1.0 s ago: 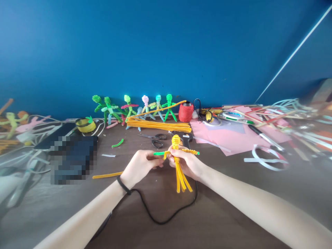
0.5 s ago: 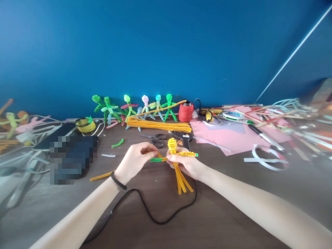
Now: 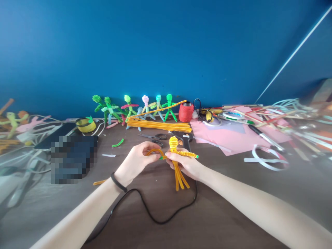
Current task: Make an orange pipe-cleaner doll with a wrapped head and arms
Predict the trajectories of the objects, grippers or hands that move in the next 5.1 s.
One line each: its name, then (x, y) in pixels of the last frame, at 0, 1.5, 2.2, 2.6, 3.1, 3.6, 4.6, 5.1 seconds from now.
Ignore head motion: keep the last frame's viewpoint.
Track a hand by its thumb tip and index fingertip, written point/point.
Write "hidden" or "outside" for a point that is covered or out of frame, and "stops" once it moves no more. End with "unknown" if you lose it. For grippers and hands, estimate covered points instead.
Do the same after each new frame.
left hand: (161, 155)/(160, 149) (165, 164)/(162, 161) (162, 153)/(161, 159) (163, 160)/(163, 167) (159, 159)/(160, 165) (157, 153)/(158, 156) (161, 161)/(161, 165) (157, 153)/(158, 155)
right hand: (167, 155)/(170, 160) (170, 155)/(171, 158) (165, 160)/(169, 166) (171, 150)/(173, 151) (171, 155)/(173, 157) (166, 163)/(169, 168) (171, 155)/(173, 156) (168, 161)/(172, 164)

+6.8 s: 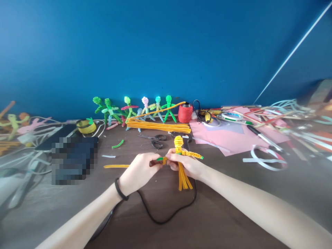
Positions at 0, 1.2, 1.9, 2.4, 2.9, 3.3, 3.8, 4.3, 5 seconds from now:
left hand: (161, 163)/(160, 170) (160, 163)/(158, 173) (160, 160)/(160, 165) (159, 165)/(159, 167) (156, 156)/(158, 159) (160, 159)/(156, 154) (159, 166)/(165, 164) (152, 159)/(160, 165) (158, 157)/(163, 160)
right hand: (167, 156)/(172, 161) (168, 158)/(172, 163) (165, 162)/(170, 167) (169, 157)/(172, 161) (165, 166)/(170, 170) (167, 155)/(171, 161) (170, 156)/(172, 159) (168, 160)/(172, 164) (165, 164)/(170, 168)

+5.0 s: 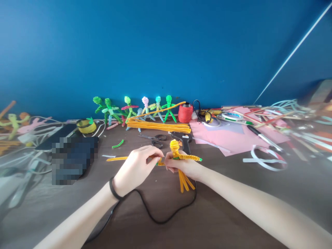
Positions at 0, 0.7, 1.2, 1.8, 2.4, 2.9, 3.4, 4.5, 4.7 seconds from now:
left hand: (158, 157)/(163, 159) (162, 160)/(154, 154) (163, 162)/(160, 169) (154, 164)/(161, 168) (158, 158)/(166, 159) (160, 160)/(157, 154) (162, 156)/(157, 155) (166, 161)/(164, 167) (164, 158)/(161, 164)
right hand: (165, 163)/(170, 168) (169, 151)/(172, 156) (169, 157)/(173, 160) (165, 171)/(170, 174) (163, 164)/(168, 169) (168, 154)/(171, 159) (167, 156)/(170, 163) stops

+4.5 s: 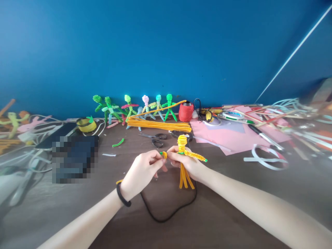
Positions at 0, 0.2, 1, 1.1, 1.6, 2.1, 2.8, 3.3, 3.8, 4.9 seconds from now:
orange pipe-cleaner doll: (182, 158) (182, 159) (181, 161) (181, 160) (182, 158) (181, 161) (178, 165) (181, 159) (180, 162) (178, 161)
left hand: (166, 160)/(164, 166) (164, 156)/(161, 163) (163, 159)/(166, 164) (163, 159)/(167, 163) (165, 159)/(162, 158) (162, 160)/(161, 166) (161, 159)/(164, 161) (166, 163)/(158, 160) (159, 165)/(161, 167) (158, 153)/(158, 156)
right hand: (168, 154)/(170, 160) (168, 156)/(170, 161) (166, 161)/(169, 166) (167, 158)/(170, 163) (169, 155)/(173, 160) (168, 162)/(170, 166) (164, 171)/(167, 175) (167, 157)/(171, 161) (166, 164)/(170, 169) (165, 156)/(169, 164)

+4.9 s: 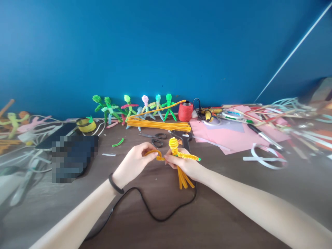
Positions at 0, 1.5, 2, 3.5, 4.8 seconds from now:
left hand: (158, 152)/(158, 155) (157, 161)/(158, 163) (157, 156)/(158, 160) (167, 161)/(169, 162) (163, 157)/(162, 159)
right hand: (165, 156)/(168, 163) (164, 162)/(168, 168) (164, 163)/(167, 168) (170, 149)/(173, 154) (164, 157)/(169, 165)

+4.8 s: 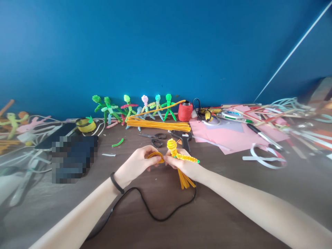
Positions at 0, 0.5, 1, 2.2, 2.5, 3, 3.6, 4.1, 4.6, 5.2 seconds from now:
orange pipe-cleaner doll: (176, 161) (173, 157) (175, 157) (176, 158) (178, 154) (177, 155) (173, 163) (174, 160) (176, 155) (174, 161)
left hand: (162, 157)/(162, 159) (159, 154)/(158, 155) (155, 149)/(155, 154) (157, 154)/(158, 156) (162, 158)/(164, 157) (165, 160)/(166, 161) (157, 160)/(159, 163) (157, 156)/(160, 161) (164, 164)/(169, 169) (162, 162)/(159, 165)
right hand: (164, 157)/(169, 165) (167, 152)/(168, 158) (167, 154)/(172, 163) (168, 153)/(173, 160) (171, 147)/(172, 153) (170, 151)/(173, 157) (165, 164)/(169, 170) (167, 158)/(170, 165) (169, 150)/(174, 158) (165, 160)/(170, 168)

